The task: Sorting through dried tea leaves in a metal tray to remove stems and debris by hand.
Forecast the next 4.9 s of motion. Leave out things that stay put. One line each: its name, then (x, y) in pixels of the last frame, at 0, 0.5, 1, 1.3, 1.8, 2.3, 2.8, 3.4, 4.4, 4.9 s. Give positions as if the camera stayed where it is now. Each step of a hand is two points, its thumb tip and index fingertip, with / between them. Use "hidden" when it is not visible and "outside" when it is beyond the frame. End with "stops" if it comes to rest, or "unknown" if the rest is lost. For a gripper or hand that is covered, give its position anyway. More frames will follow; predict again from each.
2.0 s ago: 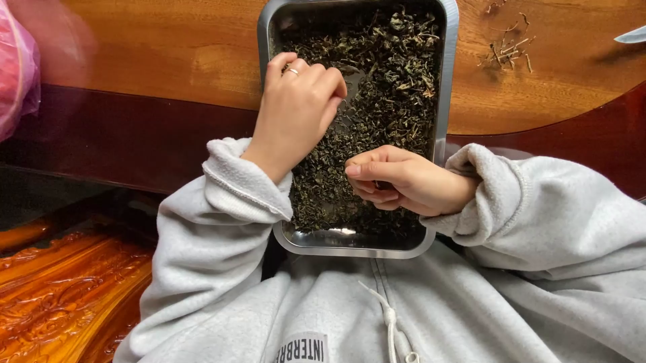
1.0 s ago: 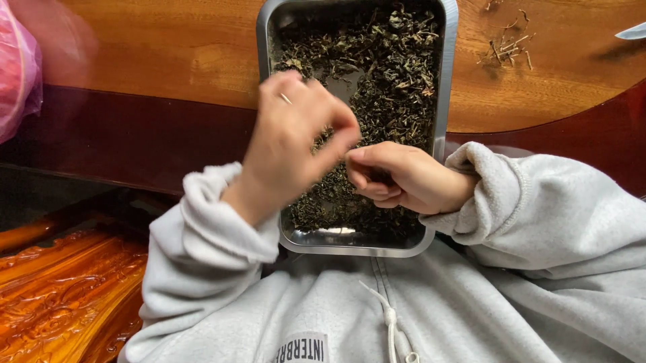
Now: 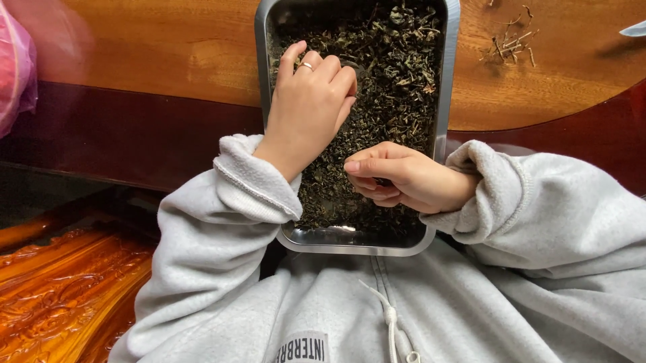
bunch of brown tea stems: (383, 183) (381, 182) (381, 182) (380, 181) (381, 182) (380, 178) (387, 175) (388, 170) (504, 48) (504, 48)
left hand: (354, 94)/(345, 90) (367, 106)/(353, 87) (340, 103)/(334, 104) (335, 93)/(325, 104) (334, 104)/(331, 102) (341, 114)/(336, 115) (332, 109)/(330, 106) (337, 100)/(330, 104) (316, 122)/(323, 110) (307, 117)/(314, 106)
right hand: (346, 166)/(376, 186) (345, 169)/(373, 185) (346, 169)/(374, 186) (346, 167)/(373, 185) (346, 168)/(373, 186) (348, 160)/(370, 184) (352, 151)/(385, 182) (364, 133)/(370, 173) unknown

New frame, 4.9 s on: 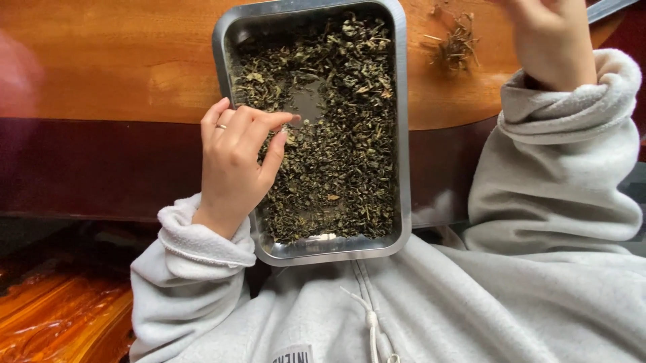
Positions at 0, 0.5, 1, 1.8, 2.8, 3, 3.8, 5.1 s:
left hand: (283, 130)/(290, 119) (286, 125)/(295, 117) (284, 121)/(290, 117) (282, 120)/(289, 116) (259, 104)/(262, 88) (260, 103)/(262, 87) (257, 102)/(262, 89) (254, 103)/(257, 87)
right hand: outside/(529, 13) (479, 73)/(475, 72) (466, 79)/(472, 75) (477, 80)/(482, 73) (469, 89)/(480, 80) (472, 87)/(474, 80) (495, 70)/(496, 72) (477, 100)/(480, 102)

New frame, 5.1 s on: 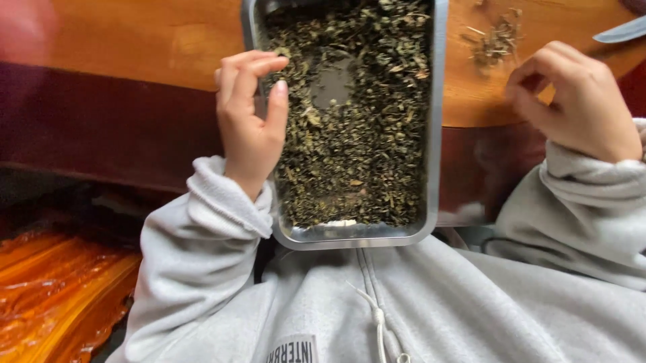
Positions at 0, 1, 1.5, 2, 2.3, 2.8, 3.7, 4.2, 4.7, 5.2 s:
left hand: (279, 81)/(284, 64) (312, 167)/(304, 159) (317, 161)/(315, 158) (325, 165)/(323, 158) (344, 173)/(341, 171) (311, 180)/(304, 168) (304, 179)/(297, 170) (304, 179)/(295, 167) (318, 159)/(305, 161) (337, 186)/(332, 182)
right hand: (510, 92)/(514, 94) (359, 171)/(349, 156) (358, 169)/(345, 156) (357, 170)/(340, 157) (365, 160)/(334, 166) (376, 145)/(415, 173) (376, 140)/(417, 160) (373, 142)/(412, 161) (368, 147)/(400, 166) (346, 199)/(369, 209)

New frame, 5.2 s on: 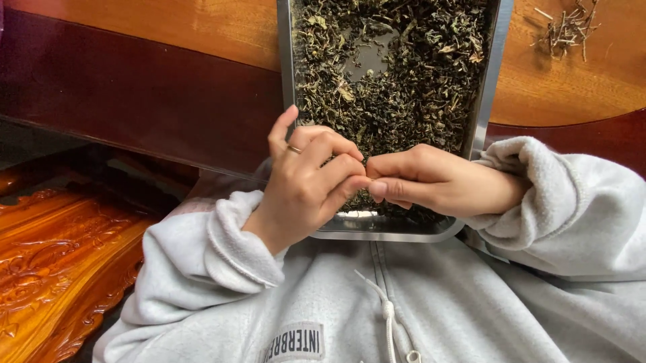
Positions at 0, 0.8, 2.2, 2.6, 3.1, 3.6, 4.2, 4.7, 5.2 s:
left hand: (367, 177)/(359, 171) (325, 152)/(332, 166) (338, 148)/(333, 163) (341, 149)/(337, 167) (351, 162)/(347, 165) (363, 176)/(359, 179) (363, 178)/(361, 173) (363, 178)/(360, 167) (407, 200)/(408, 182)
right hand: (373, 191)/(396, 203) (403, 173)/(405, 197) (386, 154)/(423, 179) (386, 154)/(424, 177) (384, 156)/(415, 177) (373, 177)/(373, 178) (373, 177)/(370, 181) (379, 176)/(383, 183) (405, 165)/(398, 175)

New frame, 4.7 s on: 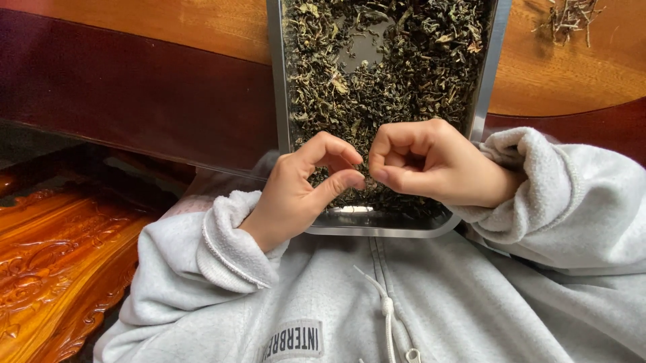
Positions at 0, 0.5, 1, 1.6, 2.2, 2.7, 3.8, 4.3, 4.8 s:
left hand: (360, 175)/(357, 165) (405, 199)/(406, 181) (362, 160)/(361, 138) (304, 151)/(311, 168) (340, 163)/(336, 166) (350, 167)/(344, 170) (311, 155)/(318, 170) (332, 156)/(328, 165) (353, 172)/(350, 178)
right hand: (377, 173)/(381, 181) (403, 162)/(396, 173) (392, 144)/(432, 169) (390, 127)/(435, 154) (371, 176)/(382, 181) (364, 181)/(361, 166) (385, 139)/(427, 157) (377, 153)/(403, 170) (361, 184)/(364, 180)

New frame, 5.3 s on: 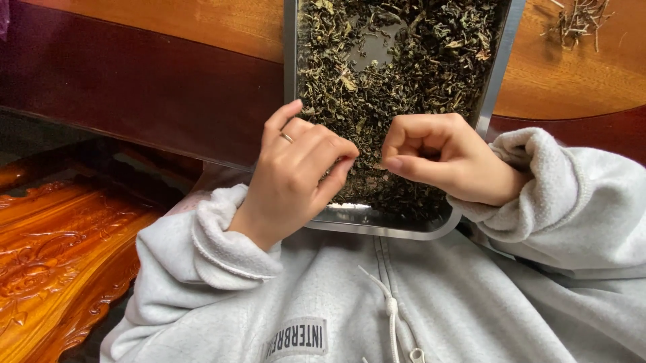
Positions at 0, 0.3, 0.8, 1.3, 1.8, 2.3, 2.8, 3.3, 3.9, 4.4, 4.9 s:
left hand: (353, 154)/(352, 158) (356, 149)/(359, 143) (356, 145)/(353, 146) (356, 148)/(351, 151) (366, 165)/(359, 165) (357, 149)/(360, 144) (363, 152)/(360, 150) (366, 160)/(360, 158) (370, 157)/(360, 164) (355, 146)/(356, 143) (362, 142)/(363, 148)
right hand: (387, 161)/(396, 170) (438, 155)/(442, 169) (408, 164)/(440, 161) (387, 143)/(401, 150) (372, 163)/(380, 166) (419, 142)/(425, 154) (385, 145)/(397, 153) (374, 162)/(378, 160) (370, 165)/(377, 169) (430, 149)/(425, 152) (398, 136)/(416, 152)

